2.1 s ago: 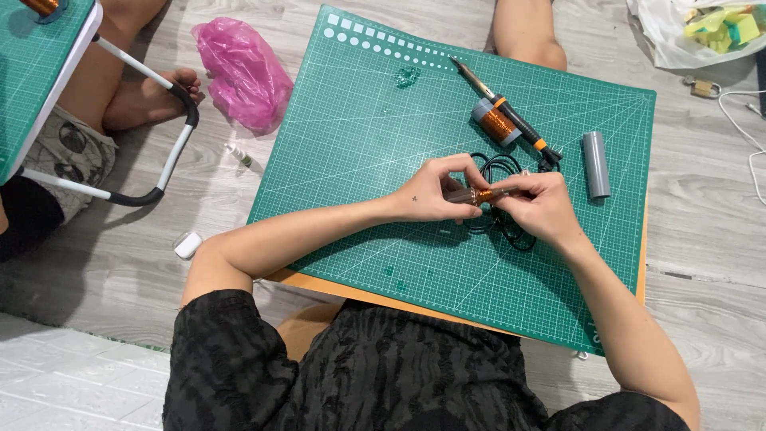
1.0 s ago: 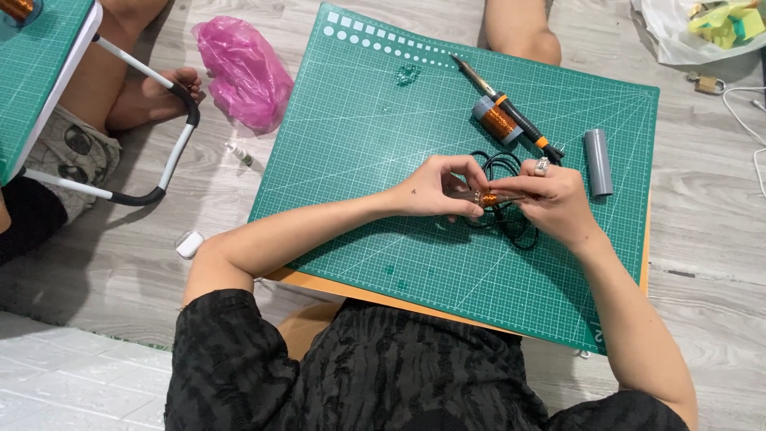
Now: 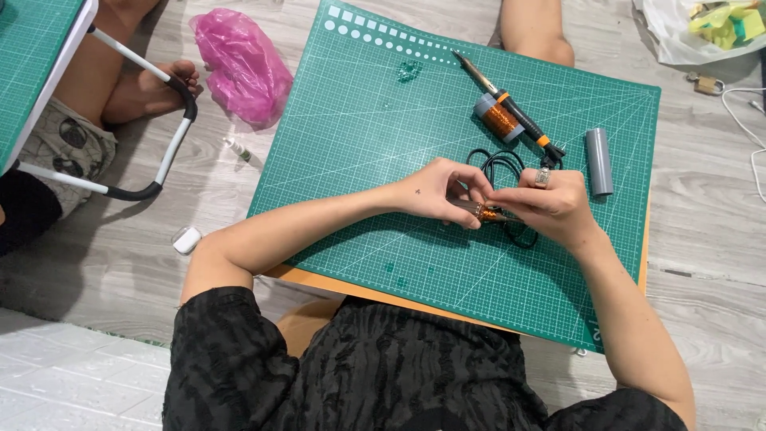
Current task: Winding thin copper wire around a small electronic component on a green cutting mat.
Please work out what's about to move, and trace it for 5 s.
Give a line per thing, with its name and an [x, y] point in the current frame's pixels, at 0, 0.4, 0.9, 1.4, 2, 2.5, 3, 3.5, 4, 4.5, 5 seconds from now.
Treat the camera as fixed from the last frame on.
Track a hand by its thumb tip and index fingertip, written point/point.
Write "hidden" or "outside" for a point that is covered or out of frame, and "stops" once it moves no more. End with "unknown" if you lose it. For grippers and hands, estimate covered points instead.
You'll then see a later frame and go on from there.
brown-handled tool wrapped with copper wire: [486, 213] [486, 211] [485, 210] [485, 204] [481, 193] [478, 170] [480, 172] [482, 183] [484, 189] [487, 197] [485, 213]
left hand: [473, 223]/[488, 199] [475, 224]/[487, 200] [476, 223]/[484, 203] [479, 217]/[485, 197] [484, 201]/[486, 186] [477, 179]/[479, 164] [478, 181]/[480, 164] [478, 198]/[480, 174] [482, 205]/[487, 179] [481, 212]/[490, 182] [478, 231]/[488, 206]
right hand: [494, 192]/[497, 195] [498, 190]/[497, 193] [498, 191]/[499, 195] [498, 188]/[502, 195] [494, 186]/[503, 194] [494, 176]/[488, 180] [494, 185]/[486, 184] [496, 189]/[493, 184] [499, 192]/[500, 182] [495, 186]/[497, 181] [494, 190]/[496, 188]

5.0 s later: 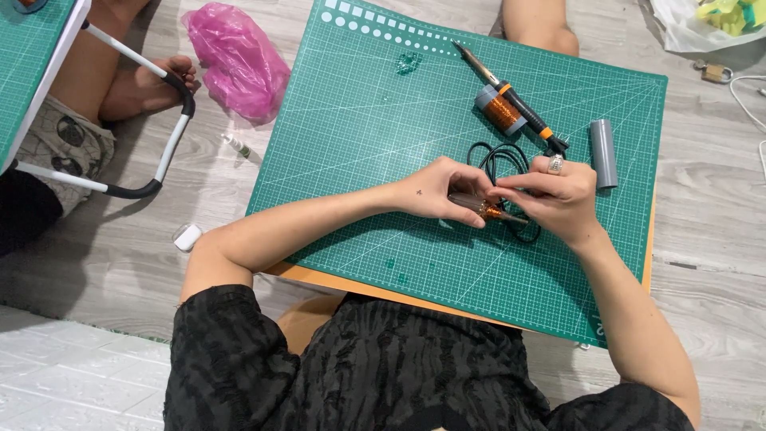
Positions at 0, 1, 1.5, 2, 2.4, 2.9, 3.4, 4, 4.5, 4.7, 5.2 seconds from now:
brown-handled tool wrapped with copper wire: [486, 208] [491, 183] [482, 156] [482, 154] [485, 158] [484, 158] [484, 170] [487, 190] [486, 198] stops
left hand: [479, 227]/[489, 202] [487, 191]/[491, 177] [476, 159]/[480, 150] [477, 157]/[479, 148] [480, 162]/[482, 150] [479, 161]/[482, 151] [481, 178]/[485, 163] [484, 199]/[489, 179] [482, 208]/[494, 169] [483, 212]/[493, 175] [484, 218]/[491, 194]
right hand: [495, 185]/[497, 183] [512, 163]/[517, 164] [496, 174]/[490, 178] [500, 177]/[492, 177] [498, 181]/[490, 183] [499, 179]/[490, 182] [502, 176]/[494, 179] [500, 173]/[504, 174] [499, 175]/[518, 182] stops

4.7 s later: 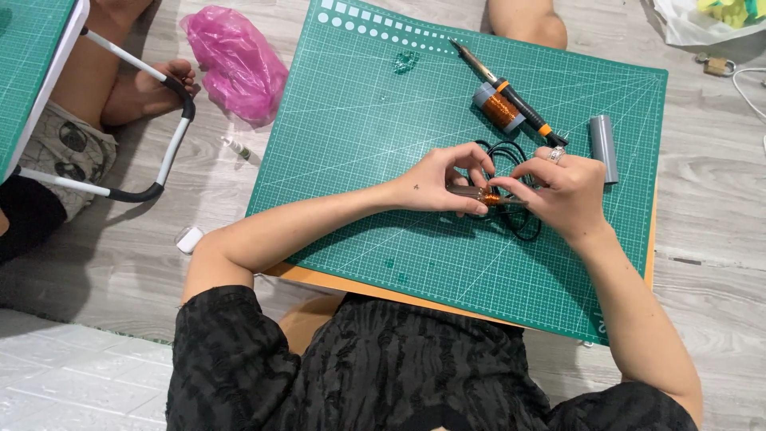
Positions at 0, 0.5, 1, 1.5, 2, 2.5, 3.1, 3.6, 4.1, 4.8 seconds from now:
brown-handled tool wrapped with copper wire: [486, 198] [485, 201] [487, 199] [485, 172] [479, 155] [476, 148] [476, 151] [479, 151] [484, 180] [490, 197]
left hand: [483, 210]/[493, 172] [485, 216]/[492, 192] [487, 210]/[493, 191] [487, 179]/[490, 171] [481, 163]/[484, 157] [478, 155]/[477, 151] [477, 156]/[474, 144] [471, 148]/[475, 140] [477, 175]/[486, 156] [487, 198]/[498, 189]
right hand: [495, 173]/[518, 180] [498, 178]/[512, 181] [505, 168]/[507, 175] [503, 182]/[501, 183] [501, 180]/[498, 176] [504, 166]/[503, 159] [491, 187]/[489, 182] [496, 175]/[493, 170] [499, 173]/[498, 167] [504, 167]/[513, 168]

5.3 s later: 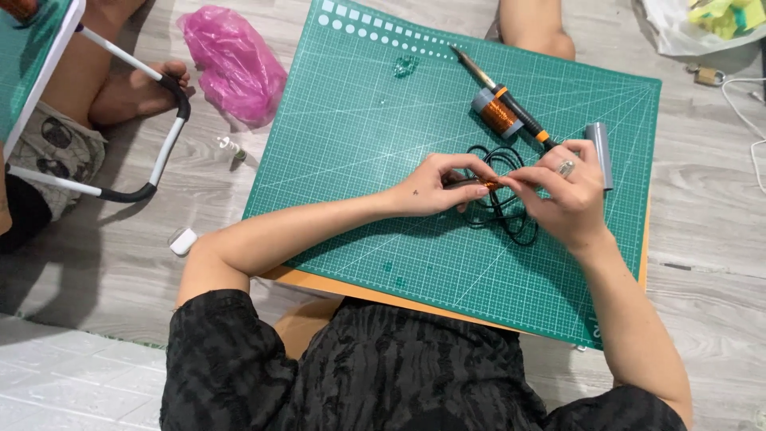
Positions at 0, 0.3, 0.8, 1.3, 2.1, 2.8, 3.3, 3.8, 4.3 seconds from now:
brown-handled tool wrapped with copper wire: [487, 184] [481, 159] [475, 150] [484, 198] [483, 211] [485, 208] [484, 203] [478, 171] [478, 161]
left hand: [483, 189]/[497, 179] [476, 159]/[488, 148] [471, 151]/[481, 141] [484, 200]/[494, 180] [482, 218]/[495, 184] [484, 218]/[491, 204] [486, 208]/[493, 196] [481, 173]/[490, 166] [478, 163]/[488, 157]
right hand: [504, 169]/[512, 172] [499, 171]/[497, 172] [501, 171]/[485, 168] [498, 176]/[498, 176] [497, 191]/[503, 192] [502, 189]/[507, 187] [498, 187]/[512, 189] [498, 183]/[499, 183] [497, 183]/[484, 182]

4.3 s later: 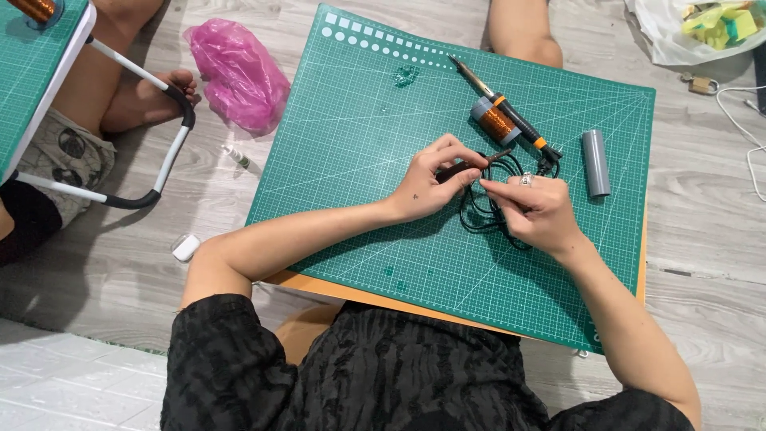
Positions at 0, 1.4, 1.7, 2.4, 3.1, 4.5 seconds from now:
brown-handled tool wrapped with copper wire: [475, 165] [480, 202] [480, 207] [480, 211] [480, 211] [479, 195]
left hand: [475, 167]/[485, 162] [479, 208]/[487, 183] [480, 213]/[481, 195] [476, 217]/[478, 202] [479, 219]/[485, 209] [484, 206]/[492, 193]
right hand: [494, 186]/[481, 185] [489, 188]/[494, 187] [491, 188]/[496, 187] [490, 189]/[495, 191] [489, 195]/[497, 194] [497, 193]/[503, 195]

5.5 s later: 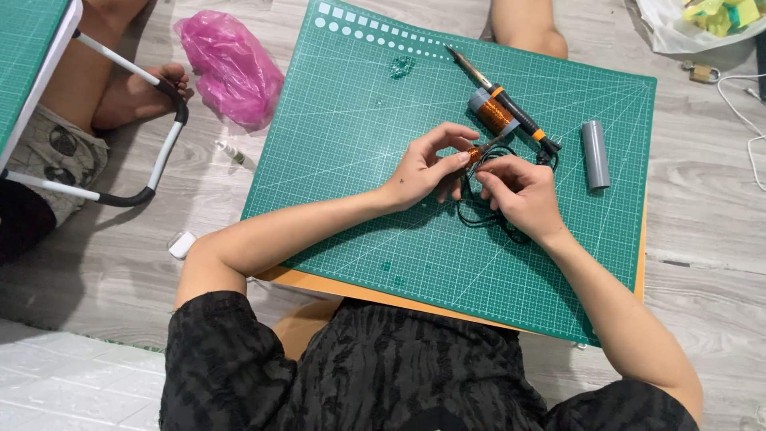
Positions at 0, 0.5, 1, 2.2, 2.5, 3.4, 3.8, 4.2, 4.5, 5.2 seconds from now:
brown-handled tool wrapped with copper wire: [472, 154] [473, 176] [475, 171] [476, 166] [478, 164] [479, 165] [481, 163] [480, 165] stops
left hand: [462, 151]/[474, 133] [476, 192]/[480, 155] [477, 186]/[476, 163] [479, 179]/[485, 153] [480, 175]/[489, 152] [480, 176]/[489, 156] [479, 171]/[489, 152] [478, 183]/[485, 151] [480, 179]/[491, 155] [483, 181]/[488, 160]
right hand: [481, 176]/[479, 171] [490, 178]/[482, 157] stops

